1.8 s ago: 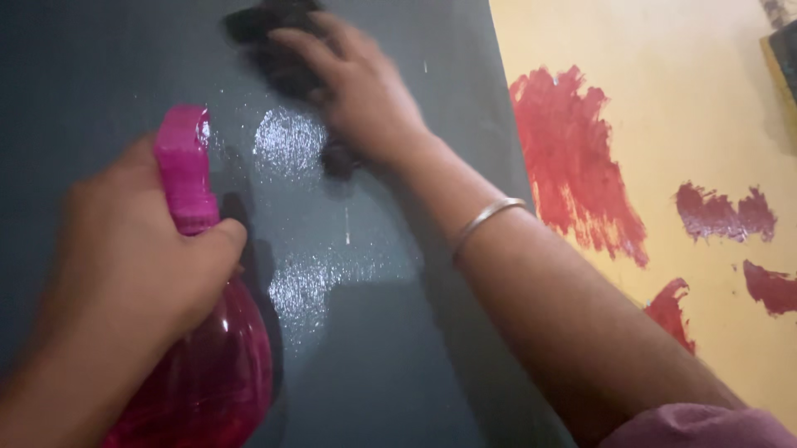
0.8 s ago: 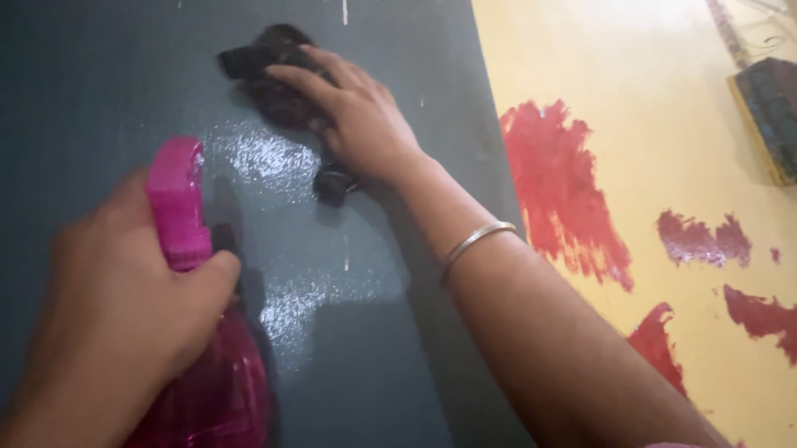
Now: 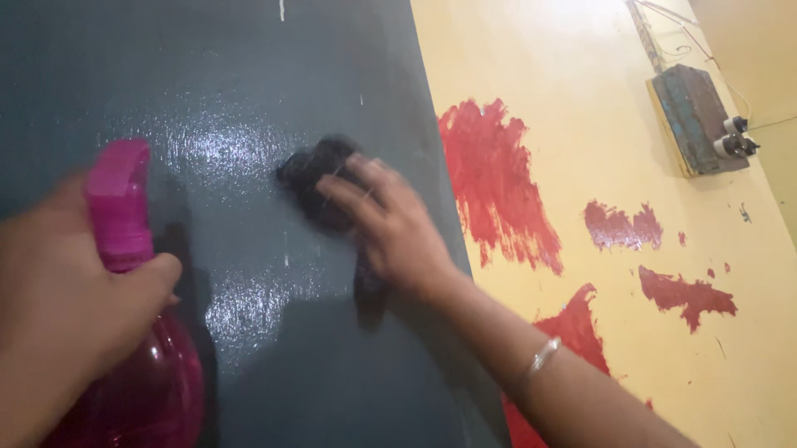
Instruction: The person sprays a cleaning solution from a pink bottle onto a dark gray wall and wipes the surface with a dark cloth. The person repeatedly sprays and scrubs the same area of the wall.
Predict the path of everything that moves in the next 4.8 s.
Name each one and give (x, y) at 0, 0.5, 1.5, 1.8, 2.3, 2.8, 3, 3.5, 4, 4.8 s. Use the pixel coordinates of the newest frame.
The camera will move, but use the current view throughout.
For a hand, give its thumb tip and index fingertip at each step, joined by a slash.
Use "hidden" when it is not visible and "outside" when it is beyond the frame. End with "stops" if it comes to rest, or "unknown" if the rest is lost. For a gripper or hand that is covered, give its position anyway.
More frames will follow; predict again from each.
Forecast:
pink spray bottle: (139, 324) (134, 322) (34, 350) outside (123, 342) (147, 334) (153, 335) (140, 348) (216, 372) (171, 312)
dark cloth: (330, 197) (267, 102) (69, 193) (111, 290) (326, 147) (272, 246) (310, 150) (364, 158) (366, 358) (379, 99)
left hand: (162, 257)/(140, 189) (156, 262)/(128, 207) (68, 288)/(33, 199) (49, 303)/(79, 305) (144, 294)/(102, 249) (175, 285)/(147, 214) (169, 294)/(142, 241) (158, 313)/(140, 282) (235, 337)/(210, 245) (194, 280)/(172, 255)
right hand: (358, 223)/(326, 180) (271, 136)/(258, 68) (87, 217)/(23, 165) (128, 312)/(48, 296) (339, 183)/(322, 127) (302, 283)/(264, 236) (327, 187)/(299, 133) (371, 190)/(364, 138) (384, 387)/(370, 352) (373, 117)/(391, 65)

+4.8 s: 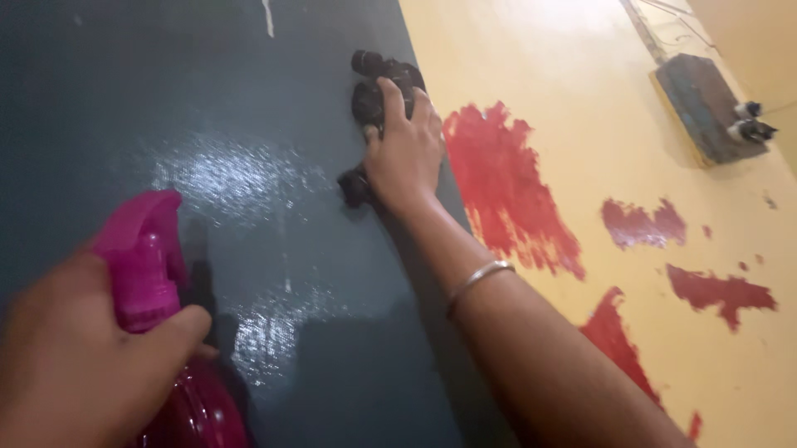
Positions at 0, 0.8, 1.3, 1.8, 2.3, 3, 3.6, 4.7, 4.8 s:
pink spray bottle: (168, 355) (131, 358) (129, 354) (77, 345) (103, 388) (110, 376) (107, 373) (20, 399) (14, 403)
dark cloth: (377, 112) (318, 151) (236, 64) (91, 164) (194, 381) (347, 251) (238, 293) (172, 125) (156, 102)
left hand: (191, 318)/(167, 292) (158, 336)/(125, 248) (161, 326)/(116, 248) (151, 341)/(123, 299) (158, 334)/(141, 302) (150, 337)/(140, 302) (147, 332)/(128, 283) (66, 388)/(6, 287) (63, 380)/outside
right hand: (372, 130)/(387, 76) (347, 189)/(311, 133) (232, 94)/(233, 19) (130, 214)/(56, 152) (249, 437)/(182, 429) (376, 290)/(343, 243) (268, 325)/(216, 285) (192, 163)/(153, 94) (178, 139)/(144, 69)

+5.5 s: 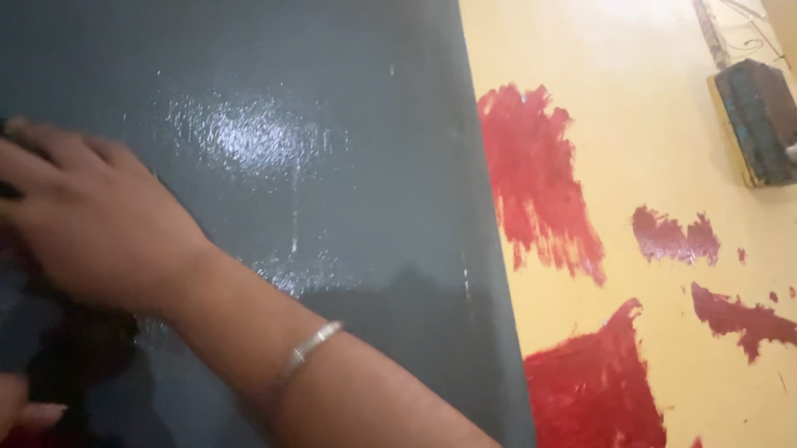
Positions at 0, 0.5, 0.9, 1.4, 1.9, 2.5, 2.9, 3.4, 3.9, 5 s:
pink spray bottle: (47, 401) (69, 443) (61, 349) (122, 335) (140, 356) (168, 380) (167, 385) (179, 391) (214, 366) (229, 401)
dark cloth: (56, 268) (100, 252) (122, 190) (290, 121) (280, 207) (296, 332) (306, 416) (300, 138) (299, 180) (333, 183)
left hand: (94, 327)/(56, 269) (139, 332)/(108, 279) (151, 318)/(122, 265) (164, 299)/(135, 243) (200, 260)/(204, 213) (226, 249)/(214, 181) (207, 278)/(185, 176) (210, 294)/(181, 201) (239, 285)/(204, 209) (256, 307)/(233, 219)
right hand: (36, 230)/outside (106, 285)/(47, 265) (149, 227)/(85, 183) (301, 171)/(286, 99) (286, 261)/(270, 188) outside (274, 421)/(223, 382) (313, 193)/(293, 117) (296, 234)/(286, 162) (361, 231)/(333, 164)

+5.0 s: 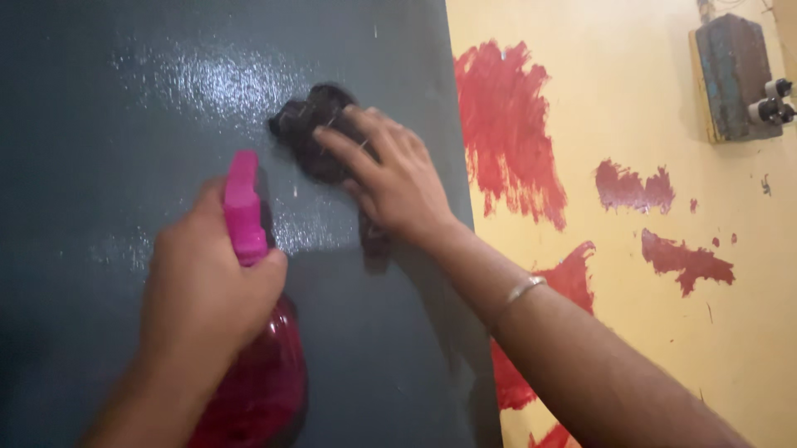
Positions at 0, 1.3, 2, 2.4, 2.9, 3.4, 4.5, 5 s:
pink spray bottle: (255, 311) (258, 311) (260, 307) (259, 307) (263, 300) (269, 302) (174, 338) (161, 351)
dark cloth: (324, 143) (243, 141) (282, 107) (314, 130) (305, 101) (305, 197) (287, 116) (275, 136)
left hand: (269, 244)/(244, 176) (267, 251)/(241, 191) (273, 253)/(246, 189) (268, 248)/(241, 190) (271, 259)/(246, 207) (281, 253)/(246, 200) (192, 300)/(148, 213) (188, 306)/(149, 220)
right hand: (348, 184)/(323, 127) (275, 190)/(237, 140) (300, 150)/(276, 87) (340, 172)/(308, 117) (321, 143)/(301, 84) (324, 233)/(296, 179) (308, 157)/(273, 102) (180, 359)/(139, 315)

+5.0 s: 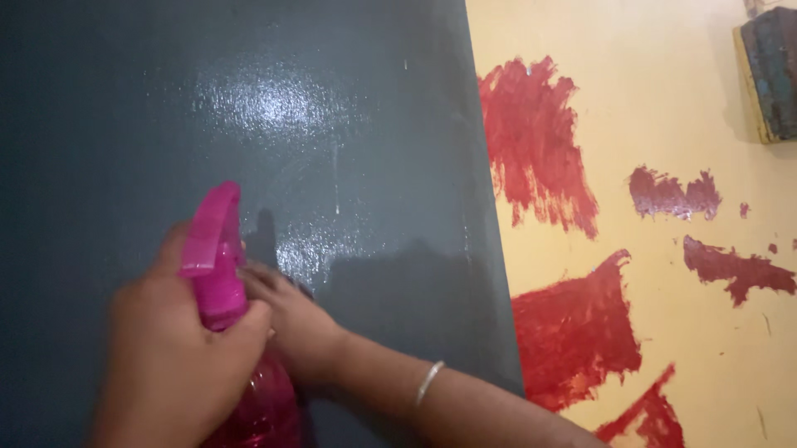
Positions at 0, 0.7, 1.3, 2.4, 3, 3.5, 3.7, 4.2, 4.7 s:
pink spray bottle: (237, 342) (214, 356) (217, 375) (243, 360) (251, 369) (264, 367) (253, 368) (185, 342) (183, 336)
dark cloth: (322, 160) (308, 185) outside (357, 307) (360, 354) (373, 161) (307, 198) (318, 267) (227, 209)
left hand: (257, 306)/(226, 236) (239, 327)/(215, 231) (237, 322)/(207, 263) (260, 323)/(222, 264) (267, 323)/(229, 263) (281, 316)/(250, 248) (269, 317)/(240, 259) (206, 287)/(176, 229) (202, 283)/(170, 215)
right hand: (244, 353)/(212, 314) (330, 214)/(294, 173) outside (403, 324)/(355, 326) (401, 371)/(352, 370) (387, 196)/(364, 151) (326, 231)/(294, 193) (350, 289)/(305, 266) (247, 251)/(202, 205)

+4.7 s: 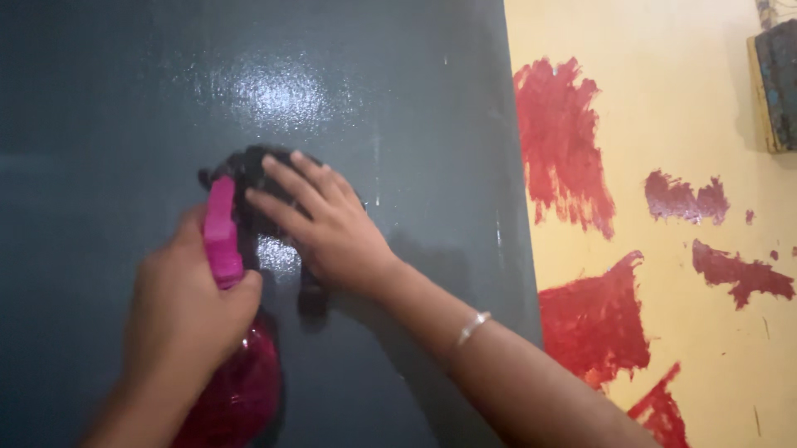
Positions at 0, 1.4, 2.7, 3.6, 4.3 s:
pink spray bottle: (233, 324) (257, 267) (251, 280) (176, 337) (222, 364)
dark cloth: (271, 199) (408, 41) (310, 30) outside (381, 243)
left hand: (251, 271)/(220, 203) (265, 228)/(244, 183) (263, 228)/(227, 162) (207, 253)/(172, 194) (244, 296)/(221, 233)
right hand: (287, 242)/(250, 194) (401, 53)/outside (321, 60)/outside outside (397, 272)/(367, 233)

